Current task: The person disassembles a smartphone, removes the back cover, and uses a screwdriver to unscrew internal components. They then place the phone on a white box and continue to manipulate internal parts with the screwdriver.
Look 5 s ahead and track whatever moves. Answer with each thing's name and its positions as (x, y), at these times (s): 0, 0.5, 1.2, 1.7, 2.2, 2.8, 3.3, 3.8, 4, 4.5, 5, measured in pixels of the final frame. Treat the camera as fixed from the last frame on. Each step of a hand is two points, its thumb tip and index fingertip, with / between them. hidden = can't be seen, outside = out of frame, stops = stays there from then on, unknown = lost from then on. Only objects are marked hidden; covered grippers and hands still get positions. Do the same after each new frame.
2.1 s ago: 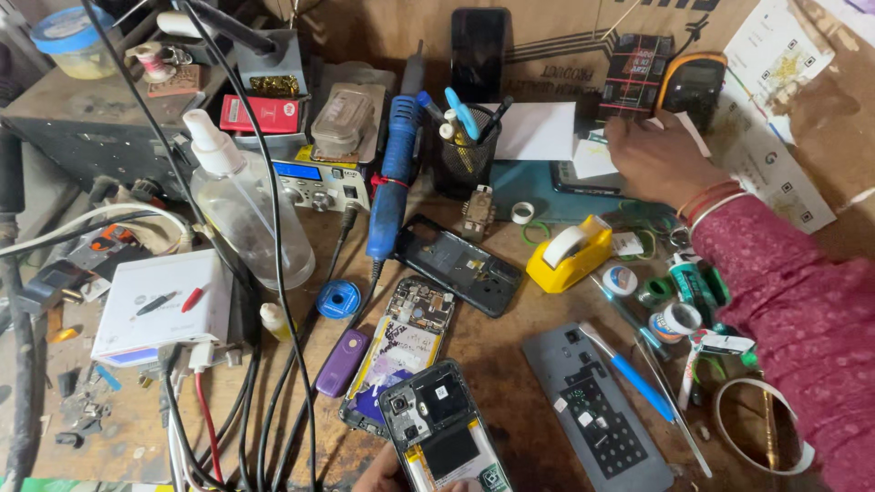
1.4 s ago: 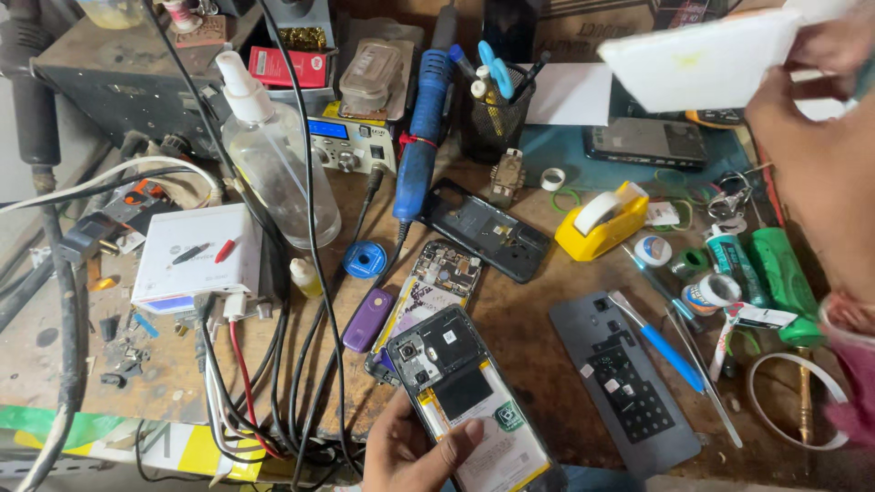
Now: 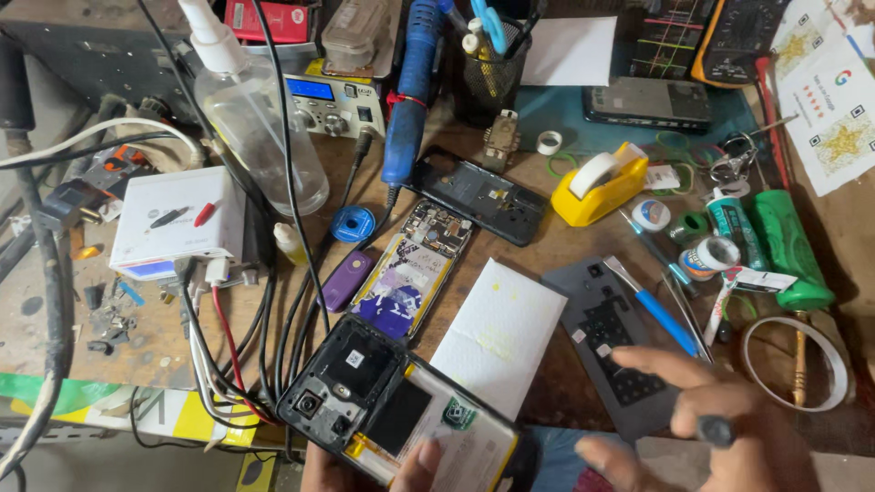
opened black smartphone with white battery: (403, 414) (509, 438) (449, 453) (416, 401) (413, 400) (490, 360) (493, 351) (501, 360) stops
flat white box: (498, 336) (498, 336) (477, 325) (506, 339) (513, 343) (497, 300) stops
teal precision screwdriver: (714, 430) (674, 386) (528, 412) (535, 434) (549, 399) (583, 362) (546, 332) (550, 345) (792, 307) (720, 328) (684, 314)
left hand: (427, 438)/(373, 378) (498, 446)/(488, 384) outside/(455, 405) (411, 423)/(388, 349) (413, 425)/(376, 347) (517, 389)/(463, 338) (458, 409)/(426, 379) (463, 423)/(391, 356) (452, 431)/(383, 372) (477, 452)/(449, 444) (529, 457)/(501, 459)
right hand: (601, 441)/(684, 409) (601, 399)/(667, 369) (530, 416)/(524, 372) (549, 417)/(536, 389) (529, 396)/(532, 365) (540, 433)/(571, 357) (545, 400)/(538, 315) (555, 400)/(542, 319) (668, 305)/(701, 302) (681, 334)/(689, 319) (675, 331)/(689, 313)

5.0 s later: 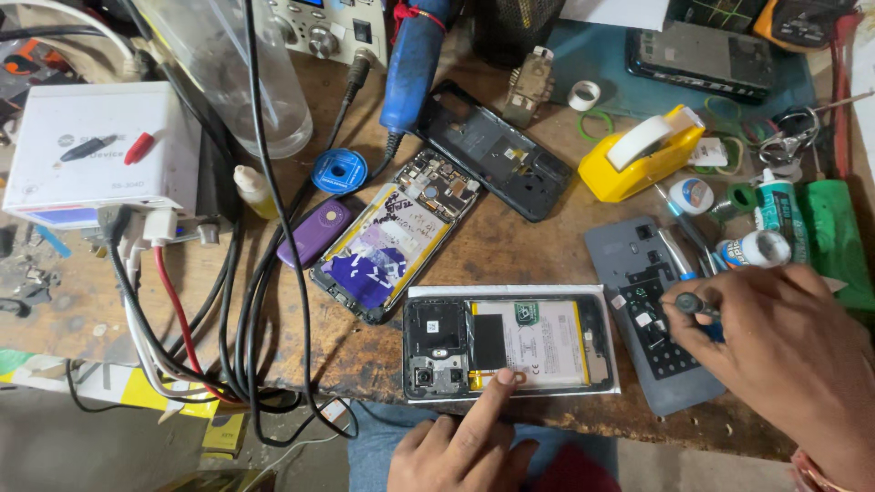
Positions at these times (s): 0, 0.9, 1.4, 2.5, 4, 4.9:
opened black smartphone with white battery: (506, 346) (517, 315) (516, 315) (524, 322) (515, 322) (459, 362)
teal precision screwdriver: (694, 307) (557, 393) (569, 381) (595, 347) (511, 375) (401, 425)
left hand: (515, 440)/(486, 441) (499, 438)/(481, 424) (502, 434)/(478, 428) (505, 429)/(481, 414) (494, 419)/(473, 406) (331, 411)/(316, 373)
right hand: (681, 324)/(700, 307) (512, 380)/(542, 370) (526, 386)/(550, 379) (557, 362)/(655, 306) (477, 384)/(540, 351) (416, 442)/(412, 382)

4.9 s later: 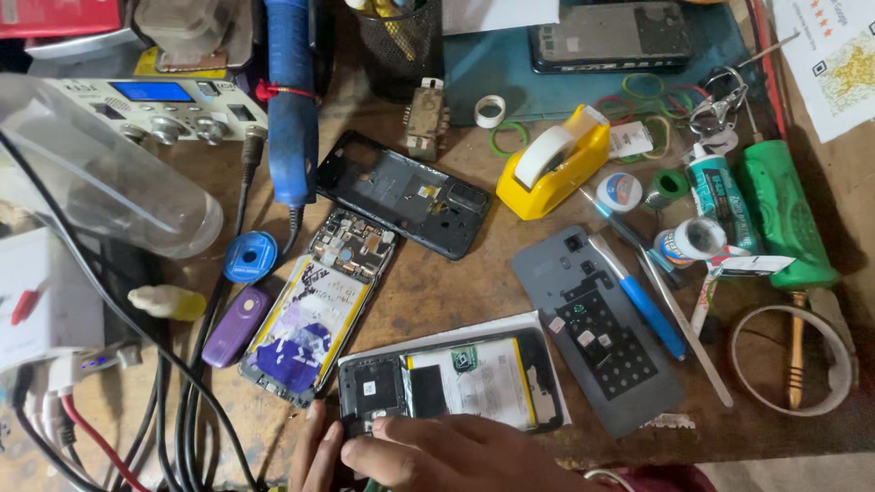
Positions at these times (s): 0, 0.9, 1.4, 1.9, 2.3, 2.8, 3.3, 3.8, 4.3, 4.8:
opened black smartphone with white battery: (448, 385) (429, 342) (405, 327) (429, 320) (433, 306) (434, 330) (447, 341) (466, 342) stops
teal precision screwdriver: (372, 485) (368, 438) (352, 413) (360, 399) (367, 386) (807, 252) (587, 220) (575, 214) (578, 221) (583, 235)
left hand: (337, 456)/(316, 421) (393, 429)/(317, 391) (371, 418)/(302, 384) (376, 390)/(317, 364) (374, 373)/(316, 353) (396, 381)/(329, 359) (409, 393)/(342, 366) (429, 391)/(361, 361) (431, 392)/(361, 363) (437, 392)/(365, 362)
right hand: outside/(375, 440) (383, 485)/(337, 467) (350, 446)/(302, 424) (364, 415)/(320, 382) (379, 392)/(367, 369) (708, 279)/(748, 280) (567, 257)/(580, 205) (574, 245)/(580, 203) (571, 250)/(606, 231) (579, 254)/(596, 228)

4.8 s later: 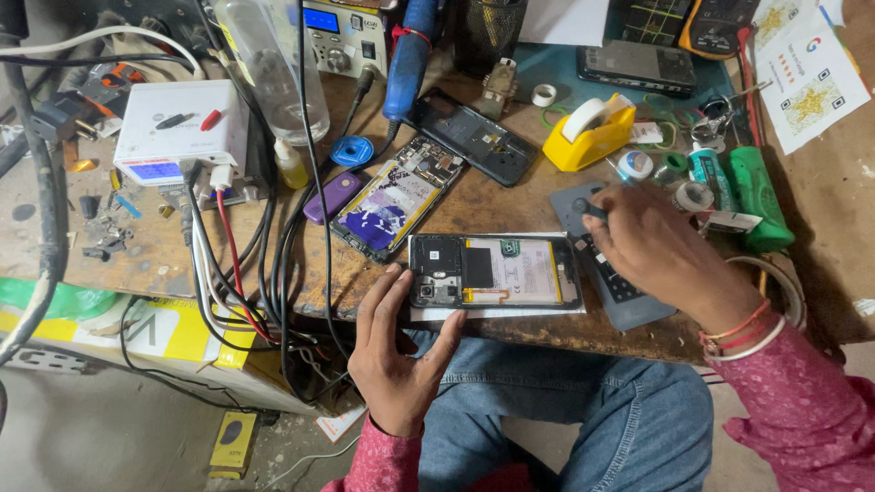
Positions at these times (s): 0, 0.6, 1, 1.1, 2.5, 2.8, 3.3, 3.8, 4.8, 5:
opened black smartphone with white battery: (494, 272) (485, 267) (479, 270) (480, 271) (496, 271) (496, 270) (500, 269) (484, 269) (459, 277) (476, 271)
teal precision screwdriver: (593, 210) (500, 206) (488, 228) (489, 231) (650, 176) (651, 177) (532, 180) (489, 183) (436, 209) (453, 189)
left hand: (457, 313)/(405, 271) (463, 311)/(409, 271) (470, 310)/(416, 269) (471, 311)/(417, 269) (458, 313)/(404, 273) (458, 313)/(406, 272) (468, 310)/(413, 269) (475, 311)/(420, 268) stops
right hand: (588, 226)/(604, 206) (481, 238)/(498, 218) (477, 248)/(479, 229) (481, 247)/(480, 231) (610, 199)/(645, 165) (610, 197)/(646, 163) (502, 206)/(576, 121) (457, 200)/(514, 125) (424, 232)/(433, 158) (436, 213)/(451, 149)

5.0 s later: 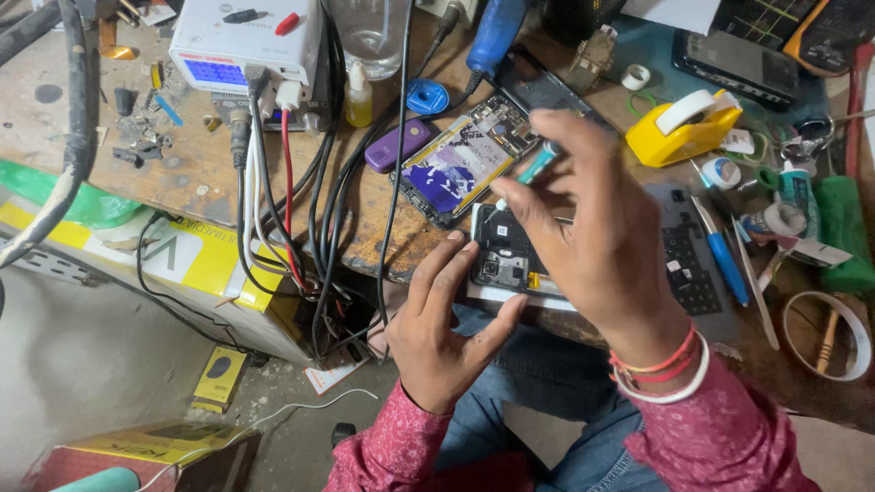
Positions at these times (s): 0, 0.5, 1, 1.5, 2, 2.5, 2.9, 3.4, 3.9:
opened black smartphone with white battery: (526, 260) (520, 260) (557, 260) (557, 261) (558, 259) (539, 262) stops
teal precision screwdriver: (535, 167) (525, 171) (717, 179) (709, 186) (676, 176) (564, 190) (563, 192) (563, 190) (516, 221)
right hand: (505, 189)/(548, 121) (490, 208)/(552, 106) (680, 188)/(783, 133) (672, 194)/(767, 143) (644, 187)/(750, 125) (534, 201)/(611, 124) (530, 202)/(612, 128) (531, 205)/(612, 126) (491, 243)/(548, 183)

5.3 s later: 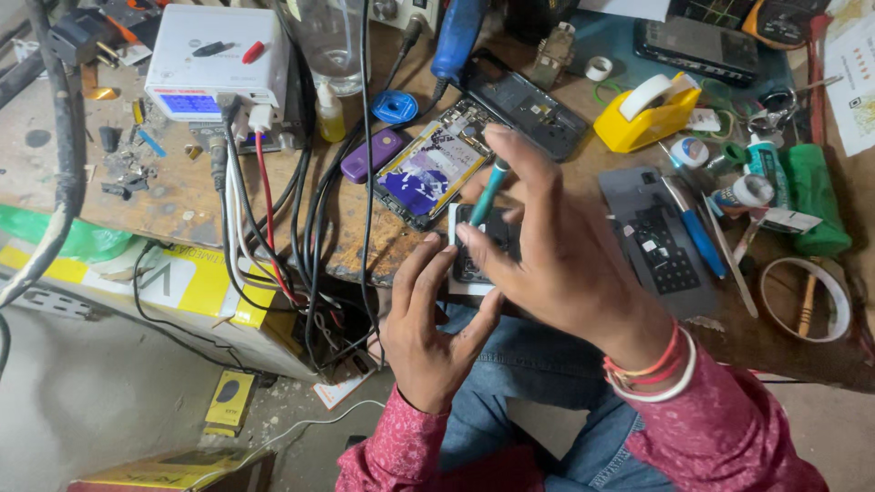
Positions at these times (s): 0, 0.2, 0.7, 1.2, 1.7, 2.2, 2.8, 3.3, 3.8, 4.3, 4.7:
opened black smartphone with white battery: (500, 243) (498, 244) (568, 240) (478, 257) (502, 251) (500, 251) (493, 258) (492, 255) (534, 250) (522, 253) (535, 248)
teal precision screwdriver: (485, 200) (481, 197) (462, 212) (488, 193) (519, 168) (514, 170) (490, 166) (485, 169) (575, 194) (543, 203) (568, 165)
left hand: (498, 291)/(449, 248) (497, 292)/(450, 244) (477, 299)/(439, 254) (487, 294)/(442, 250) (499, 293)/(454, 250) stops
right hand: (466, 236)/(502, 141) (462, 241)/(497, 137) (446, 248)/(458, 156) (468, 228)/(512, 125) (499, 200)/(564, 104) (490, 197)/(554, 105) (469, 202)/(509, 93) (474, 210)/(500, 106) (551, 227)/(627, 128) (529, 237)/(576, 140) (541, 195)/(624, 106)

